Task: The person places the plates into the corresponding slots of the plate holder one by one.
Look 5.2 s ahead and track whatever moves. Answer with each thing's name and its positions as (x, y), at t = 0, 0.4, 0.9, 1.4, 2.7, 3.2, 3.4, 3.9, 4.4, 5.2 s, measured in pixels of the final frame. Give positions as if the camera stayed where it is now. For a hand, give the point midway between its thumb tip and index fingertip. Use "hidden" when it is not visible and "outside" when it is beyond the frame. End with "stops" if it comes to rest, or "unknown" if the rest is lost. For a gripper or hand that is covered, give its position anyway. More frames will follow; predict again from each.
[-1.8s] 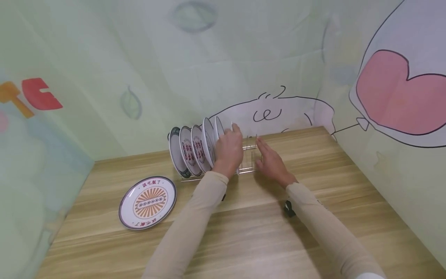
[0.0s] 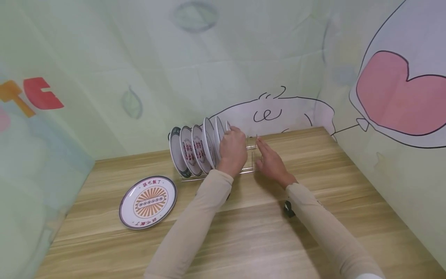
left hand: (226, 133) (226, 141) (211, 159) (185, 186) (116, 220) (122, 219) (122, 216) (119, 209) (110, 201) (121, 188)

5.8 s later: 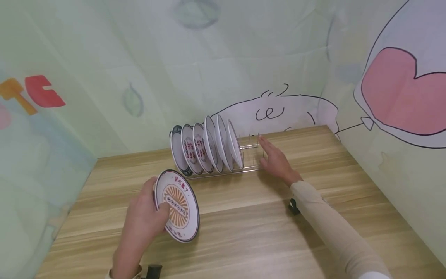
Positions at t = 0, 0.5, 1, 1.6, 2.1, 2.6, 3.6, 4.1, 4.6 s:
white plate with orange sunburst: (177, 205) (215, 207) (246, 200) (254, 190) (252, 178) (251, 172) (249, 156) stops
left hand: (155, 189) (198, 187) (232, 180) (242, 170) (240, 157) (240, 149) (240, 135) (239, 133) (237, 130)

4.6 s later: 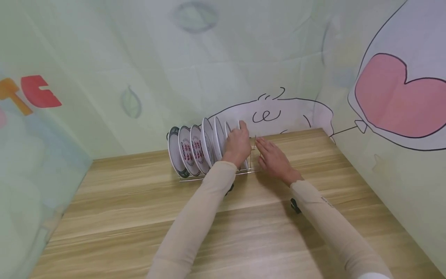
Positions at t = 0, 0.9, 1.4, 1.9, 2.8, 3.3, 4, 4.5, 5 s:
white plate with orange sunburst: (246, 155) (245, 153) (245, 150) (242, 145) (242, 145) (242, 145) (242, 145) (242, 147) (242, 149)
white plate with red lettering: (229, 132) (229, 132) (229, 132) (229, 132) (229, 132) (229, 132) (232, 147) stops
left hand: (234, 132) (234, 131) (233, 131) (223, 136) (178, 137) (178, 135) unknown

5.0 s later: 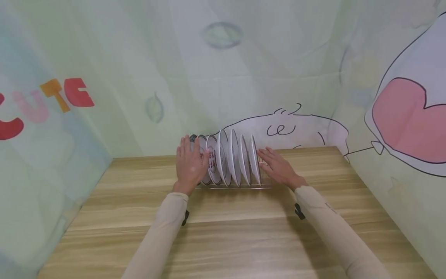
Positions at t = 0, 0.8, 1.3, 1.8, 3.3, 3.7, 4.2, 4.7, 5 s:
white plate with orange sunburst: (255, 160) (255, 166) (256, 169) (255, 171) (254, 175) (254, 175) (251, 177) (248, 180) (245, 183)
white plate with red lettering: (245, 160) (244, 168) (244, 169) (244, 170) (245, 169) (241, 168) (237, 170) (230, 168) (227, 168)
left hand: (195, 143) (194, 145) (194, 142) (196, 139) (203, 132) (203, 139) unknown
right hand: (250, 158) (251, 166) (250, 171) (250, 175) (249, 174) (249, 174) (247, 180) (243, 189) (241, 194)

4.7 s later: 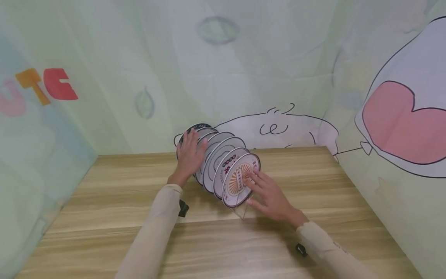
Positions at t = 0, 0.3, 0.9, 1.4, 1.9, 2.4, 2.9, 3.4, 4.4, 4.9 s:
white plate with orange sunburst: (241, 180) (238, 183) (232, 186) (226, 189) (225, 189) (225, 189) (222, 190) (220, 195) (219, 194) (220, 191)
white plate with red lettering: (227, 169) (225, 169) (223, 166) (220, 167) stops
right hand: (236, 188) (234, 194) (227, 200) (220, 208) (219, 206) (222, 207) (219, 208) (221, 210) (221, 212) (219, 207)

